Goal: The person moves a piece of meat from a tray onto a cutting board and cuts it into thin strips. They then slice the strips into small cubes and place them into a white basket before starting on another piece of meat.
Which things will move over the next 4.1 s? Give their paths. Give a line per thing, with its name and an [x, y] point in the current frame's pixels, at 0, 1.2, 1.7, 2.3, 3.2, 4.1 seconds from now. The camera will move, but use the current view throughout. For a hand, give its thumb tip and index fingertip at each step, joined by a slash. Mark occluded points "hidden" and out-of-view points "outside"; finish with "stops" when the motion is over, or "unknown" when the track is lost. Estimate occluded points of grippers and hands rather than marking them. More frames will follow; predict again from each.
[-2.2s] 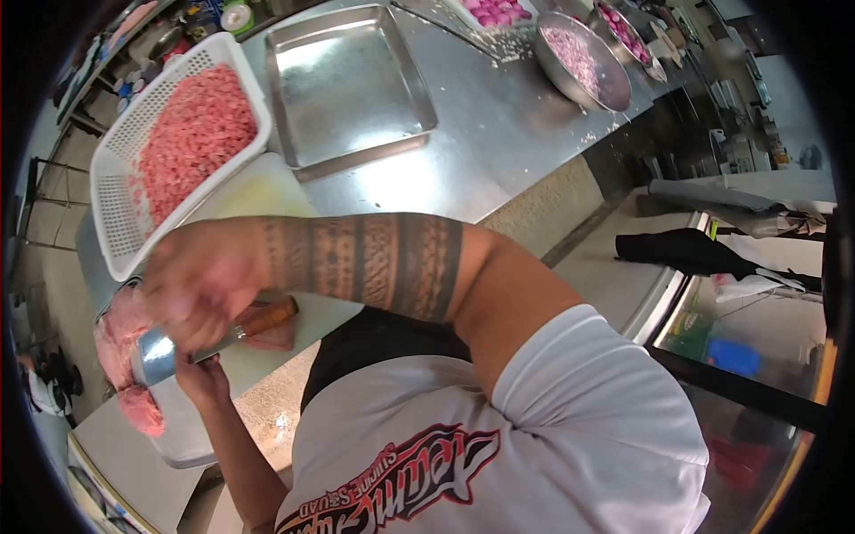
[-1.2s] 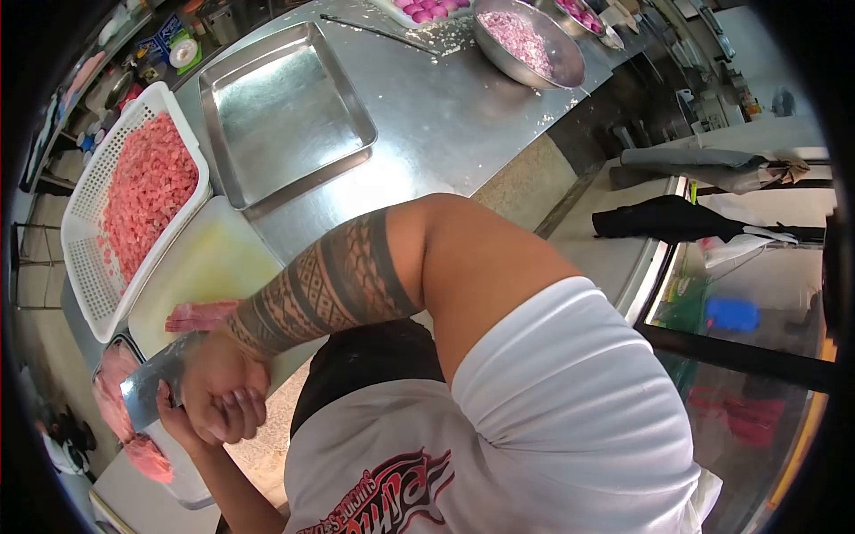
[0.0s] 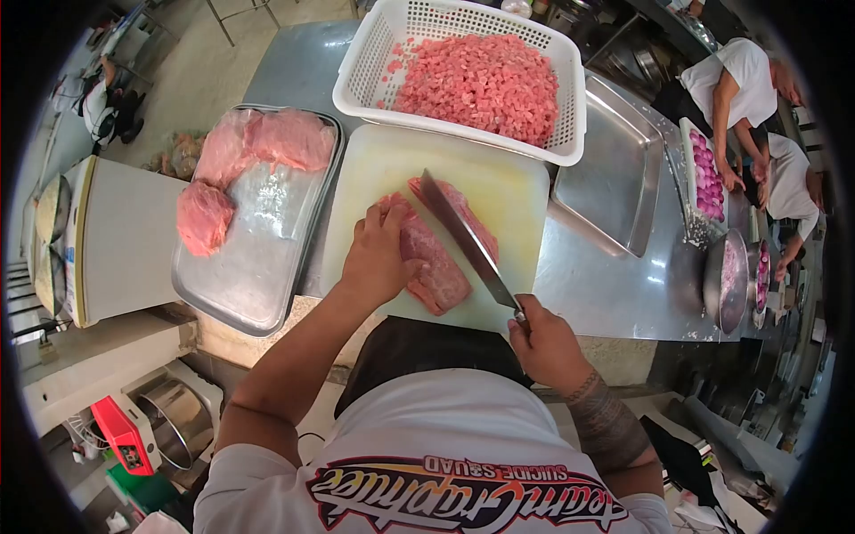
large knife with wooden handle: [470, 246] [471, 248] [464, 237] [445, 221] [466, 257] [431, 212]
slab of raw pink meat: [427, 256] [451, 245] [444, 242] [439, 243] [445, 241] [438, 239]
left hand: [415, 266]/[401, 207] [425, 268]/[419, 197] [420, 258]/[404, 195] stops
right hand: [514, 325]/[518, 303] [503, 311]/[506, 291] [512, 300]/[517, 290] [503, 291]/[507, 275] [514, 327]/[519, 312] [481, 283]/[487, 264]

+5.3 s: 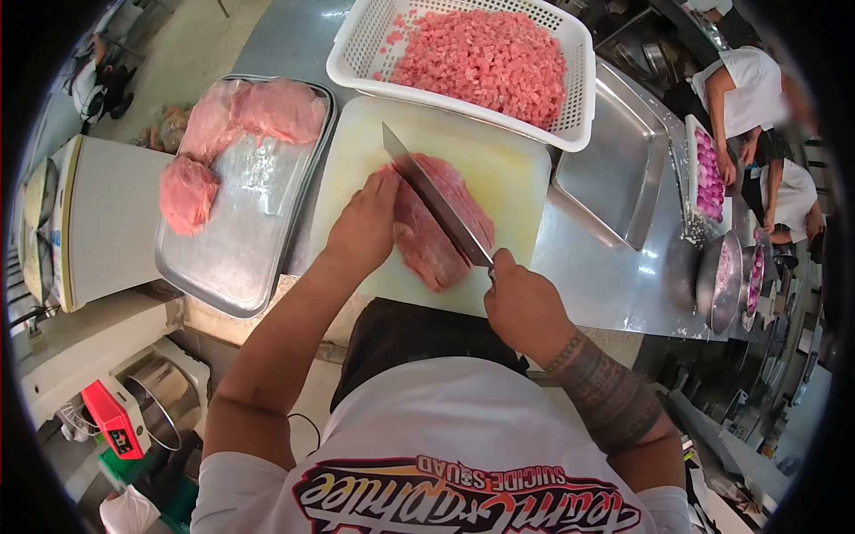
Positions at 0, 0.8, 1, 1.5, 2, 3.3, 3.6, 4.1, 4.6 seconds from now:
large knife with wooden handle: [445, 211] [391, 162] [437, 214] [450, 242] [436, 217] [519, 256] [519, 256] [519, 256] [422, 205]
slab of raw pink meat: [437, 222] [424, 203] [433, 216] [438, 220] [437, 217] [442, 217] [437, 233] [437, 229] [438, 224]
left hand: [401, 231]/[393, 176] [396, 222]/[391, 188] [401, 226]/[392, 189] [401, 233]/[389, 179] [404, 233]/[421, 172] [393, 228]/[410, 172] [381, 230]/[388, 177] [395, 231]/[403, 178] [404, 236]/[405, 172]
right hand: [496, 291]/[502, 275] [423, 237]/[437, 211] [486, 295]/[490, 270] [504, 321]/[510, 310] [463, 269]/[473, 248] [706, 196]/[675, 176] [680, 221]/[654, 204] [668, 284]/[650, 277] [469, 288]/[469, 254]

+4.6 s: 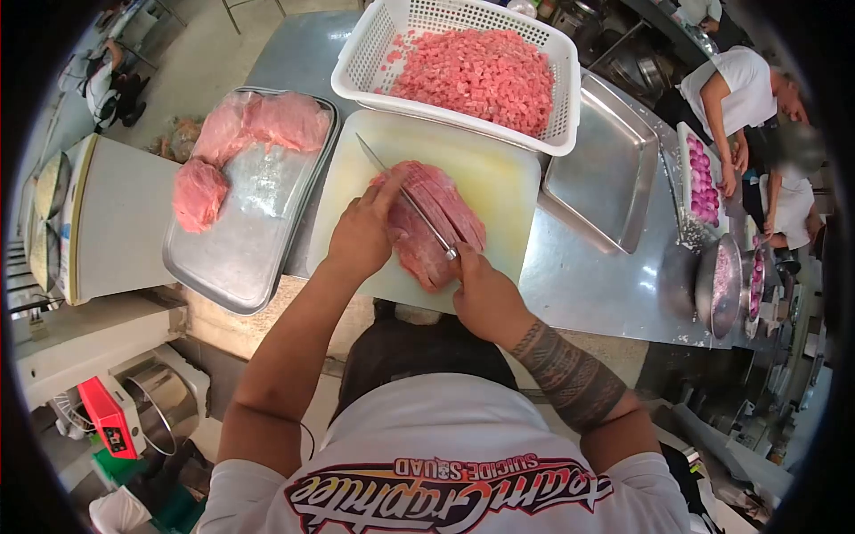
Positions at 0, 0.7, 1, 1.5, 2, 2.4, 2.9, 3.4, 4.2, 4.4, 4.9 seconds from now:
large knife with wooden handle: [415, 207] [434, 213] [402, 183] [402, 191] [427, 225] [440, 233] [395, 186] [410, 208] [427, 231] [432, 238] [382, 180]
slab of raw pink meat: [430, 224] [425, 225] [423, 213] [425, 213] [429, 222] [430, 226] [426, 213] [429, 218] [427, 224] [426, 224] [425, 203]
left hand: [399, 236]/[399, 175] [400, 236]/[384, 182] [399, 235]/[386, 188] [399, 236]/[385, 191] [401, 235]/[385, 192] [400, 236]/[384, 187] [400, 237]/[383, 189] stops
right hand: [460, 285]/[460, 252] [489, 291]/[495, 275] [436, 251]/[447, 234] [440, 258]/[446, 242] [469, 301]/[473, 285] [491, 315]/[499, 301] [432, 256]/[444, 239] [450, 283]/[457, 270] [474, 313]/[484, 298] [481, 319]/[490, 305] [410, 241]/[424, 227]

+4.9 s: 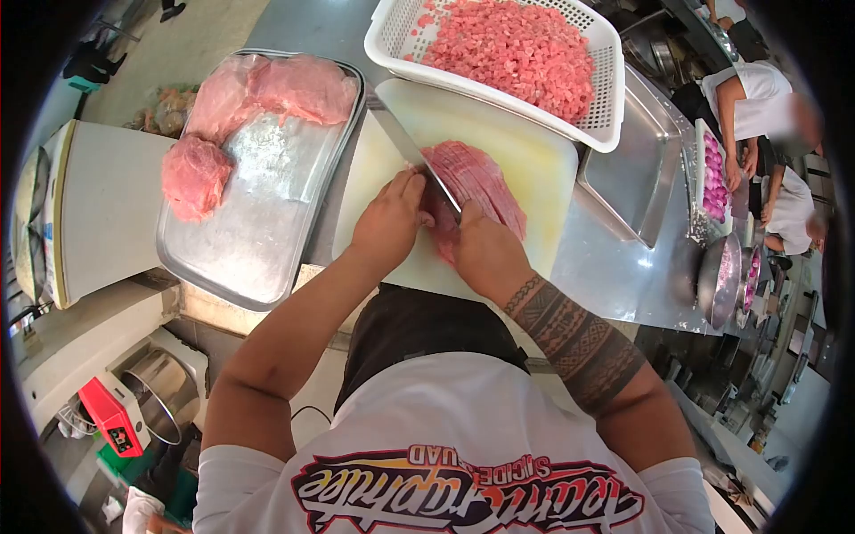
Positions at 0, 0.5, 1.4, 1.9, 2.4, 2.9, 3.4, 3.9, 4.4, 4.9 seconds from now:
large knife with wooden handle: [422, 163] [443, 195] [475, 232] [437, 193] [464, 236] [456, 224] [439, 201] [465, 235] [460, 239] [426, 171]
slab of raw pink meat: [470, 191] [471, 206] [470, 211] [470, 204] [470, 209] [472, 210] [472, 204] [469, 206] [468, 204] [472, 190]
right hand: [455, 233]/[470, 218] [482, 271]/[488, 254] [521, 320]/[531, 306] [481, 274]/[491, 263] [509, 315]/[516, 297] [496, 304]/[503, 290] [481, 275]/[484, 264] [506, 314]/[514, 304] [502, 325]/[510, 314] [463, 258]/[466, 249]

